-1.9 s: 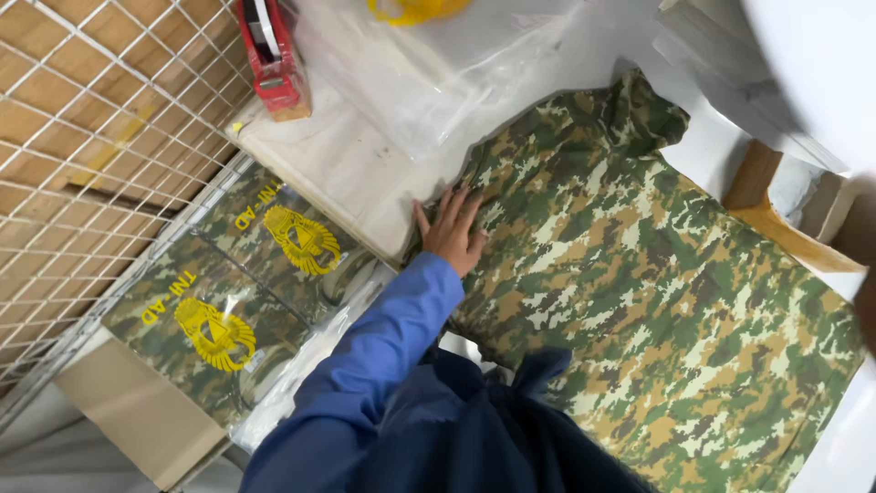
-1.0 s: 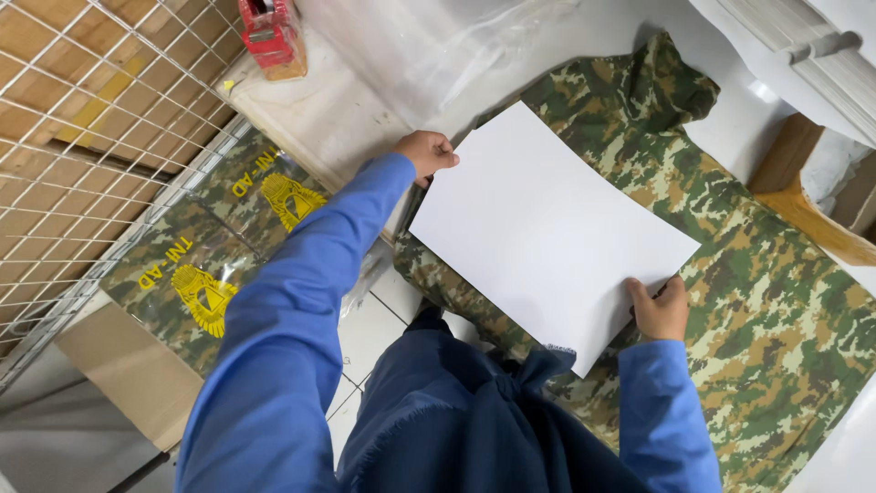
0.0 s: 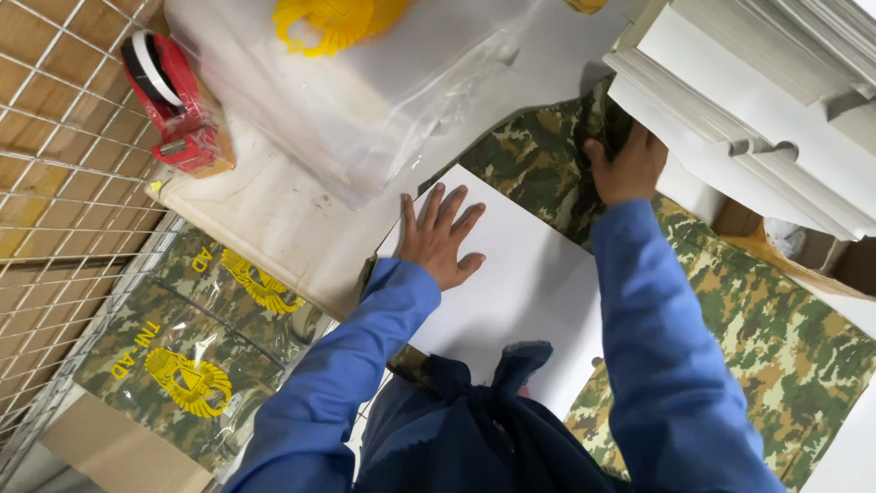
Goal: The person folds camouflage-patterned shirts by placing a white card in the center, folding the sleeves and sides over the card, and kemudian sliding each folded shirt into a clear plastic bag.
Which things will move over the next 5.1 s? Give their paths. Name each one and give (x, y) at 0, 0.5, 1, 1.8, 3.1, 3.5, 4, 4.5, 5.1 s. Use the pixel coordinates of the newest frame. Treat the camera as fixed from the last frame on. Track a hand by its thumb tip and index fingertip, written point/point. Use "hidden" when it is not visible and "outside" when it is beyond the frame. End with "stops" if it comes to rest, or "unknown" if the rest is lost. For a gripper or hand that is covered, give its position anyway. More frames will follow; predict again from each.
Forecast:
camouflage shirt: (705, 301) (637, 349) (577, 350) (573, 345) (614, 330) (601, 344) (572, 317) (563, 291) (609, 330)
white card: (506, 281) (461, 320) (438, 200) stops
left hand: (483, 264)/(482, 215) (462, 271)/(461, 215) (431, 247)/(440, 259) (433, 238)/(449, 235) (447, 361)/(436, 329) (524, 330)/(541, 286) (533, 389)/(546, 373) (555, 329)/(541, 326) (455, 241)/(441, 239)
right hand: (593, 153)/(638, 126) (506, 362)/(501, 357) (806, 360)/(805, 319) (718, 365)/(752, 353) (520, 351)/(490, 349) (648, 460)/(646, 441) outside (736, 455)/(773, 449) (478, 287)/(479, 269)

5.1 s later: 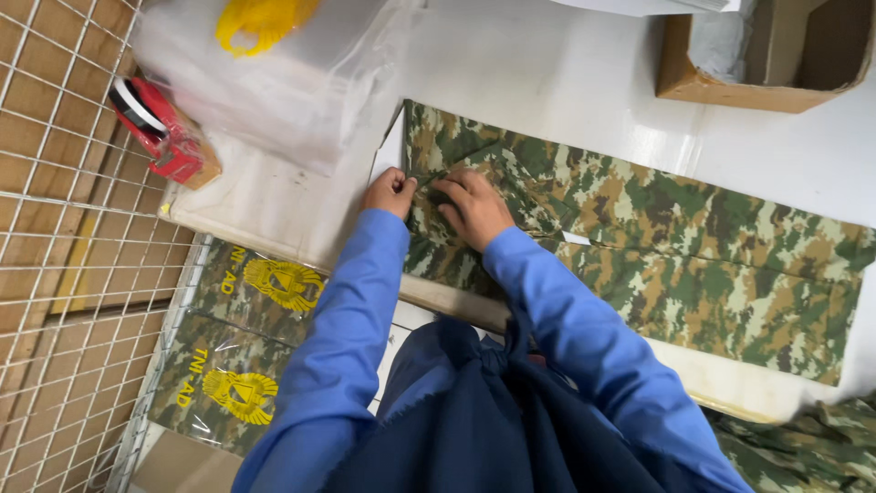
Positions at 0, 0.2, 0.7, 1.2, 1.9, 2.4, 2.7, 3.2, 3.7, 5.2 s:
camouflage shirt: (609, 240) (597, 231) (555, 236) (599, 231) (562, 214) (535, 250) (562, 181) (563, 220) (646, 240) (521, 198)
white card: (391, 148) (391, 148) (391, 148) (391, 148) (391, 148) (391, 148) (391, 148) (391, 148) (391, 148) (482, 93)
small clear clip: hidden hidden hidden hidden (404, 185) (403, 188) (392, 184) (382, 180) hidden hidden
left hand: (421, 183)/(410, 188) (413, 191)/(401, 189) (416, 211)/(403, 205) (413, 211)/(401, 212) (424, 207)/(416, 193) (417, 201)/(406, 193) (412, 198)/(402, 185) (494, 240)/(474, 179) (552, 287)/(572, 268) (452, 123)/(453, 113)
right hand: (446, 209)/(440, 191) (414, 193)/(423, 190) (552, 133)/(571, 118) (731, 61)/(750, 40) (407, 186)/(400, 177) (415, 183)/(407, 189) (392, 190)/(398, 189) (778, 251)/(827, 260) (826, 240)/(815, 189) (584, 116)/(581, 100)

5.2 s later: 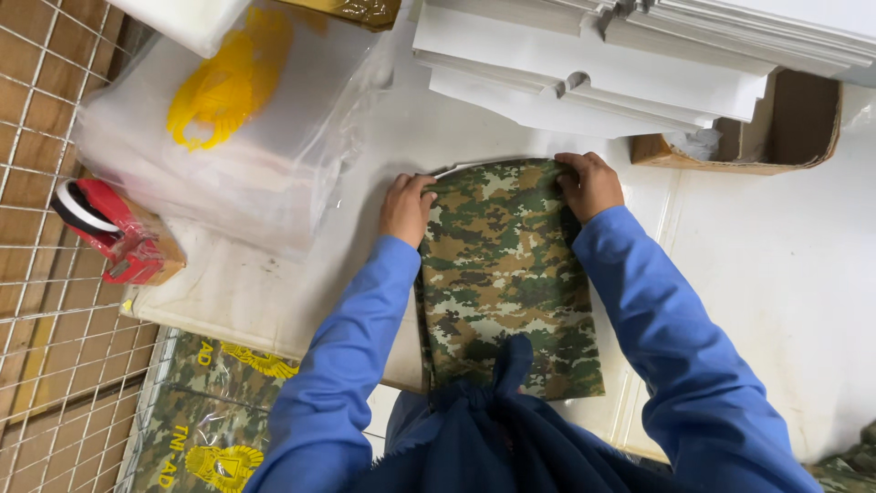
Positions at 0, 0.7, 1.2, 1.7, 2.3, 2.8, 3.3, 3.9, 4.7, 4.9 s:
camouflage shirt: (506, 274) (500, 282) (572, 349) (559, 314) (587, 303) (606, 313) (606, 313) (606, 313) (616, 328) (583, 354)
white card: (458, 168) (483, 173) hidden hidden hidden hidden hidden hidden hidden hidden
clear plastic bag with yellow emblem: hidden hidden hidden hidden (231, 117) (332, 153) (351, 185) (366, 187) (448, 166) (450, 167)
left hand: (431, 196)/(430, 184) (429, 203)/(416, 190) outside (508, 342)/(502, 298) (261, 175)/(251, 183) (423, 158)/(418, 159) (423, 261)/(416, 261) (411, 246)/(409, 249) (471, 245)/(486, 231) (474, 245)/(489, 232)
right hand: (564, 180)/(560, 164) (549, 190)/(563, 169) (739, 323)/(710, 330) (593, 305)/(587, 282) (582, 330)/(586, 285) (426, 251)/(442, 217) (454, 245)/(449, 243) (432, 254)/(434, 264) (661, 251)/(658, 252) (580, 268)/(579, 267)

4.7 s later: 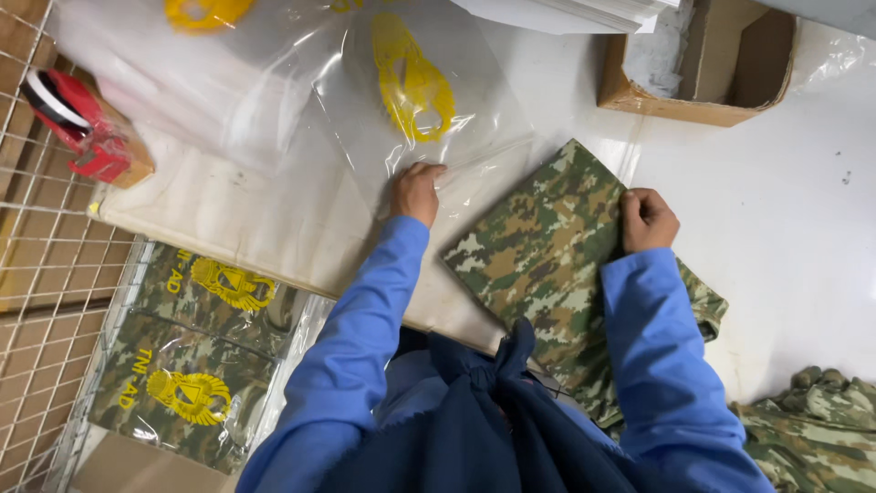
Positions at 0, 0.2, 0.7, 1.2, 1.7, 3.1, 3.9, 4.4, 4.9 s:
camouflage shirt: (568, 267) (534, 287) (516, 243) (544, 217) (498, 205) (448, 237) (393, 304) (189, 321) (207, 279)
clear plastic bag with yellow emblem: (418, 96) (420, 97) (417, 90) (418, 84) (402, 83) (446, 245) (397, 310) (199, 319) (220, 279)
left hand: (436, 179)/(452, 166) (439, 180)/(455, 168) (399, 219)/(364, 203) (403, 208)/(392, 210) (415, 209)/(404, 216) (388, 385)/(383, 391) (396, 401)/(381, 383) (256, 370)/(244, 371) (307, 326)/(297, 294)
right hand: (617, 195)/(615, 197) (539, 206)/(538, 207) (565, 172)/(570, 173) (448, 234)/(430, 200) (517, 133)/(543, 103) (545, 385)/(558, 392) (529, 360)/(518, 317) (315, 288)/(305, 267) (349, 279)/(353, 269)

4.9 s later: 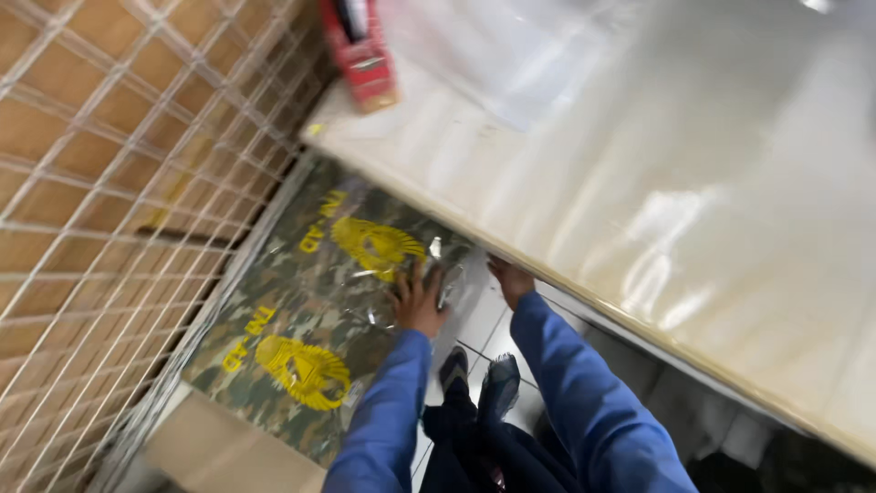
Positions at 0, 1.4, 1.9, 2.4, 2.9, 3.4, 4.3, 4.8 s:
camouflage shirt: hidden outside outside (850, 278) (703, 274) (748, 257) outside outside
left hand: (448, 317)/(439, 280) outside unknown
right hand: (496, 272)/(493, 262) outside unknown

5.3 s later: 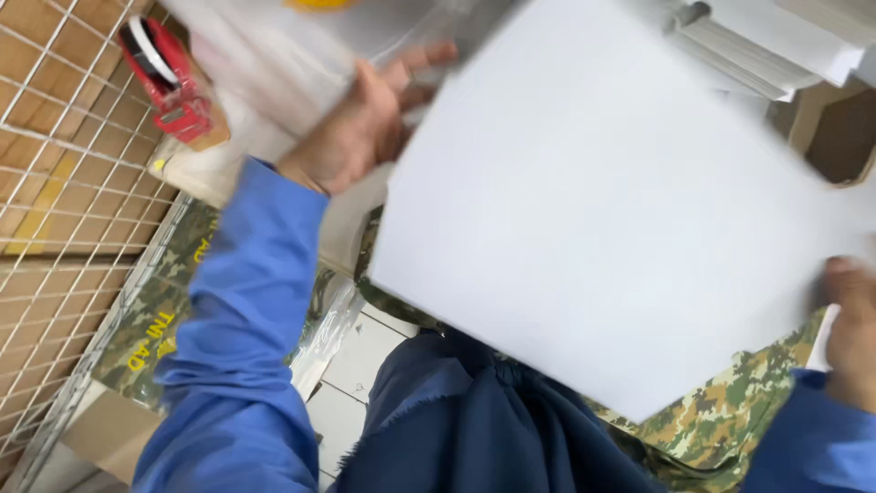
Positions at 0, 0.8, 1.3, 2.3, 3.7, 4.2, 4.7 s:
camouflage shirt: (719, 411) (719, 411) (719, 411) (630, 269) (609, 280) (602, 266) (598, 272)
white card: (602, 212) (449, 239) (476, 200) (461, 236) (383, 243) stops
left hand: (404, 143)/(457, 118) (400, 177)/(394, 177) (455, 196)/(453, 160) (438, 192)/(449, 195) (428, 178)/(447, 165) (404, 316)/(392, 299) (485, 223)/(472, 209)
right hand: (785, 274)/(805, 264) (576, 294)/(597, 289) (586, 270)/(625, 249) (521, 297)/(506, 288) (480, 294)/(460, 286) (488, 283)/(456, 286) (491, 247)/(477, 239)

